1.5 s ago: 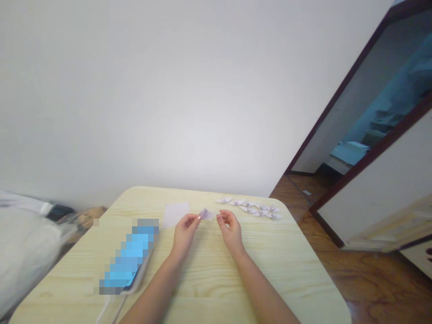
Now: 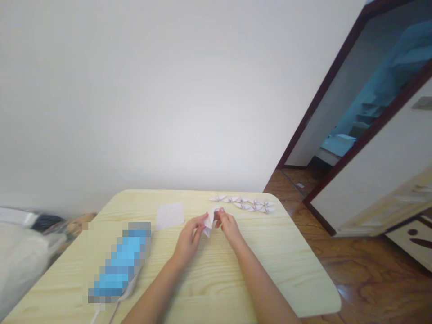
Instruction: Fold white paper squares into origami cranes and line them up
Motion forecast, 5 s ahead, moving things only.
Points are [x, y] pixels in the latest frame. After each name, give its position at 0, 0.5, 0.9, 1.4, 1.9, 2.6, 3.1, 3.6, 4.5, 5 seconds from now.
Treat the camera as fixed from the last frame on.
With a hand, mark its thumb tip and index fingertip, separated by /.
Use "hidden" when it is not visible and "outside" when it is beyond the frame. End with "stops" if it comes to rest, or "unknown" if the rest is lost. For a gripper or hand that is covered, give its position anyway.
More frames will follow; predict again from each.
partly folded white origami paper: [210, 221] [212, 214] [211, 215] [208, 220] [209, 236] [211, 236] [210, 237] [211, 238] [210, 241] [216, 241]
left hand: [204, 226]/[206, 225] [207, 230]/[209, 222] [204, 226]/[206, 217] [203, 225]/[205, 219] [208, 228]/[209, 228] [206, 229]/[207, 230] [206, 229]/[207, 229] [207, 229]/[208, 230] [207, 229]/[208, 231] [210, 234]/[213, 231]
right hand: [218, 210]/[211, 217] [212, 219]/[214, 211] [210, 222]/[214, 209] [210, 225]/[208, 211] [215, 223]/[214, 222] [214, 221]/[212, 221] [212, 223]/[211, 223] [212, 223]/[212, 225] [212, 222]/[212, 225] [215, 220]/[214, 222]

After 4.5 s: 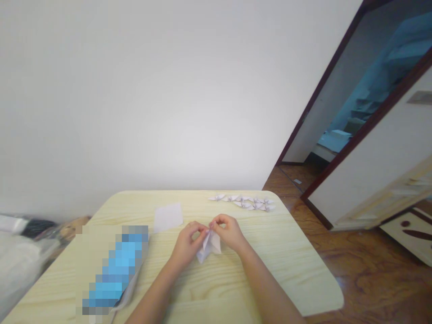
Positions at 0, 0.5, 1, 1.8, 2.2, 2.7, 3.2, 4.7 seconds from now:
partly folded white origami paper: [210, 243] [217, 242] [214, 236] [207, 232] stops
left hand: [206, 230]/[208, 232] [210, 235]/[213, 233] [205, 231]/[208, 231] [204, 227]/[205, 228] [202, 226]/[202, 224] [204, 229]/[205, 225] stops

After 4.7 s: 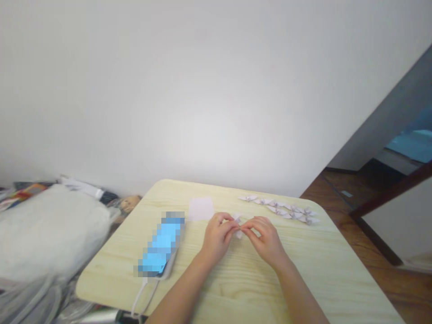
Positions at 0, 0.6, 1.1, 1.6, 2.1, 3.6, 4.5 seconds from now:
partly folded white origami paper: [239, 229] [239, 222] [241, 229] [242, 229] [242, 230] [235, 220] [237, 220]
left hand: [236, 227]/[239, 227] [236, 226]/[236, 219] [236, 226]/[238, 225] [236, 226]/[237, 226] [238, 226]/[238, 226] [230, 217]/[228, 216] [234, 222]/[235, 221]
right hand: [243, 228]/[243, 231] [248, 225]/[246, 226] [248, 226]/[245, 224] [247, 226]/[245, 223] [246, 227]/[246, 226] [236, 226]/[234, 225] [237, 225]/[231, 225]

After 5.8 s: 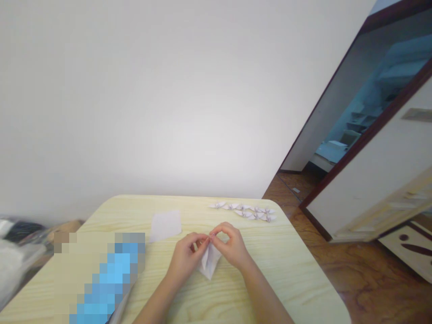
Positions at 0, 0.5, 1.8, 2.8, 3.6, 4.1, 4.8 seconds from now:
partly folded white origami paper: [210, 258] [208, 258] [206, 255] [214, 237] [213, 233] [210, 234] [208, 234]
right hand: [212, 236]/[212, 237] [212, 236]/[210, 238] [213, 232]/[210, 233] [219, 231]/[218, 229] [212, 237]/[212, 236] stops

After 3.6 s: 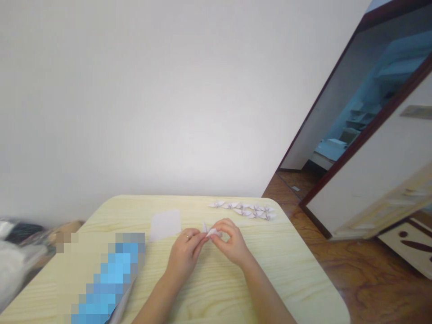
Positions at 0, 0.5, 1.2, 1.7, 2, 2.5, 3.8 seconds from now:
partly folded white origami paper: [212, 232] [210, 233] [207, 233] [211, 236] [209, 234] [211, 234] [203, 234]
left hand: [205, 239]/[207, 236] [204, 240]/[207, 236] [204, 239]/[206, 236] [205, 241]/[206, 238] [204, 238]/[203, 231] [205, 239]/[206, 240] [197, 231]/[196, 228]
right hand: [212, 235]/[212, 234] [214, 234]/[215, 233] [213, 234]/[213, 236] [213, 238]/[212, 221] [213, 237]/[211, 234] [213, 237]/[212, 237] [205, 236]/[203, 236]

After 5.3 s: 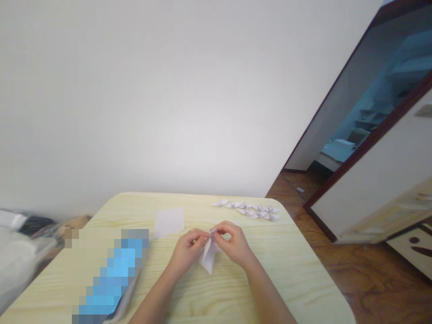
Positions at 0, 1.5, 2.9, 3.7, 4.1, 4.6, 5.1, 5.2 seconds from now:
partly folded white origami paper: [209, 252] [212, 252] [211, 249] [211, 247] [211, 246] [219, 249] [214, 245] [210, 246]

